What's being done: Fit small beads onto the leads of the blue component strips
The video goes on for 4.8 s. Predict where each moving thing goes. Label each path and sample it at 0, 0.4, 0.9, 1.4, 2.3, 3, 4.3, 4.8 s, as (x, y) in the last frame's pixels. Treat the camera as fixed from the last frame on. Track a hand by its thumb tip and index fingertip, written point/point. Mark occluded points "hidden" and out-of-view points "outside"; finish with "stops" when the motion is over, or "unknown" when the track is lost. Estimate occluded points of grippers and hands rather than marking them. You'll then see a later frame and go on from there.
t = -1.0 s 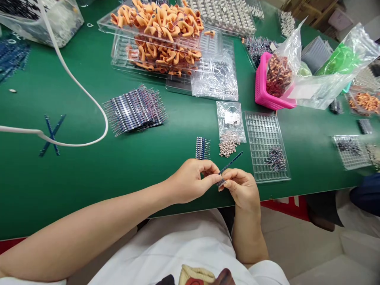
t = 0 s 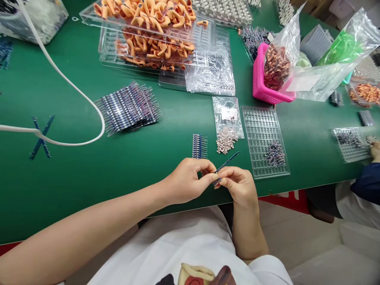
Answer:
thin blue component strip: (226, 163) (226, 164) (225, 157) (232, 162) (224, 147) (223, 144) (235, 167) (233, 165)
left hand: (219, 174)/(217, 184) (220, 175)/(217, 184) (218, 169)/(217, 173) (220, 171)/(219, 175) (215, 160)/(213, 163) (214, 157)/(212, 160) (221, 175)/(221, 176) (222, 173)/(220, 175)
right hand: (220, 180)/(220, 178) (220, 181)/(220, 178) (223, 173)/(222, 172) (226, 176)/(224, 175) (289, 152)/(288, 150) (229, 158)/(225, 154) (228, 169)/(229, 171) (226, 170)/(227, 170)

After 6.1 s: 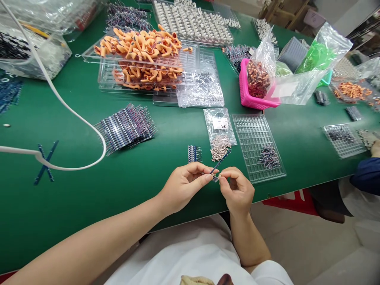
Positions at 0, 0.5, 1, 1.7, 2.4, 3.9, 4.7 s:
thin blue component strip: (220, 162) (219, 159) (219, 159) (218, 158) (215, 159) (220, 169) (217, 162)
left hand: (215, 175)/(211, 177) (215, 175)/(211, 175) (214, 175)/(212, 175) (214, 177)/(211, 175) (214, 176)/(211, 178) (212, 183)/(211, 191) (210, 175)/(209, 180)
right hand: (221, 177)/(220, 179) (221, 177)/(220, 180) (220, 177)/(220, 180) (220, 177)/(220, 179) (219, 177)/(219, 180) (214, 186)/(214, 185) (215, 176)/(215, 177)

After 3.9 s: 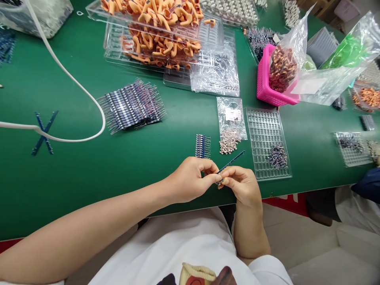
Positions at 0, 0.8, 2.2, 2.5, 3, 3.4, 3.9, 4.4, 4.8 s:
thin blue component strip: (230, 163) (228, 156) (233, 176) (233, 167) (222, 146) (220, 140) (222, 143) (231, 158) (226, 152)
left hand: (221, 176)/(219, 184) (219, 168)/(218, 173) (225, 187)/(220, 189) (224, 178)/(219, 181) (220, 161)/(215, 163) (217, 156)/(212, 158) (218, 159)/(213, 161) (225, 171)/(222, 173) (230, 170)/(219, 171)
right hand: (222, 179)/(221, 179) (224, 170)/(223, 170) (236, 182)/(236, 183) (295, 169)/(294, 169) (271, 171)/(269, 167) (235, 159)/(229, 154) (233, 156)/(228, 154) (231, 167)/(229, 169) (228, 166)/(227, 165)

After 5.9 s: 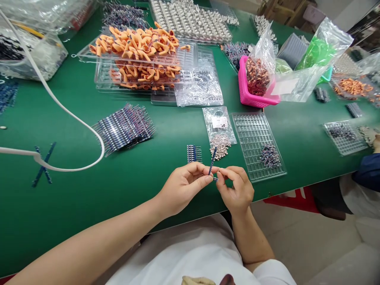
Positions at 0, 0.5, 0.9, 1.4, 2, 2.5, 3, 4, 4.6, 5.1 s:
left hand: (217, 177)/(210, 179) (214, 173)/(209, 175) (213, 173)/(209, 175) (213, 173)/(209, 175) (214, 176)/(211, 176) (214, 177)/(211, 178) (212, 176)/(211, 179) (211, 181)/(211, 188) (211, 182)/(211, 189) (209, 177)/(212, 179)
right hand: (220, 173)/(219, 172) (220, 176)/(218, 177) (219, 176)/(218, 177) (219, 176)/(217, 177) (219, 176)/(219, 179) (219, 177)/(220, 180) (217, 178)/(218, 180) (214, 185)/(214, 183) (214, 185)/(214, 183) (217, 177)/(216, 177)

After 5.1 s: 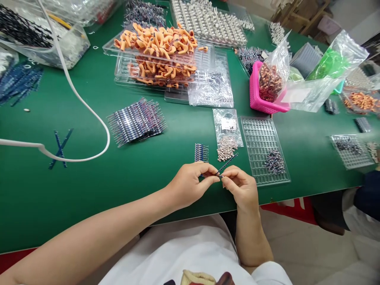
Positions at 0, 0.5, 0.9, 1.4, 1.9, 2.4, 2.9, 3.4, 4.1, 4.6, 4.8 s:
thin blue component strip: (226, 165) (223, 164) (226, 172) (227, 177) (221, 161) (211, 146) (213, 146) (213, 146) (223, 165) stops
left hand: (216, 177)/(218, 179) (217, 176)/(216, 176) (218, 184)/(215, 191) (221, 191)/(217, 197) (220, 176)/(216, 180) (215, 164)/(212, 167) (215, 163)/(211, 167) (214, 163)/(212, 168) (222, 180)/(220, 185) stops
right hand: (223, 178)/(222, 178) (223, 179)/(221, 179) (225, 188)/(225, 186) (227, 190)/(227, 190) (284, 173)/(282, 172) (264, 172)/(262, 166) (225, 166)/(220, 162) (222, 161)/(220, 163) (229, 174)/(227, 174) stops

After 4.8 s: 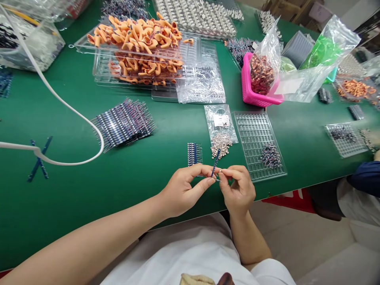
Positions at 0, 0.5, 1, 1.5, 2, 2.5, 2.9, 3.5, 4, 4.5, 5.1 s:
thin blue component strip: (216, 163) (213, 158) (209, 154) (210, 156) (211, 154) (209, 152) (213, 154) (213, 155) (215, 153) (216, 156) (219, 160)
left hand: (214, 179)/(212, 184) (214, 177)/(212, 181) (217, 175)/(209, 179) (216, 176)/(211, 180) (212, 173)/(211, 176) (212, 172)/(208, 176) (213, 171)/(211, 176) (213, 172)/(212, 176) (212, 172)/(211, 178) (211, 175)/(210, 183) (209, 177)/(208, 186)
right hand: (221, 174)/(222, 173) (220, 175)/(219, 173) (221, 174)/(221, 174) (221, 174)/(222, 173) (218, 175)/(218, 174) (217, 176)/(218, 175) (222, 175)/(220, 177) (221, 175)/(219, 176) (219, 175)/(217, 178) (217, 180)/(215, 181) (214, 182)/(214, 181)

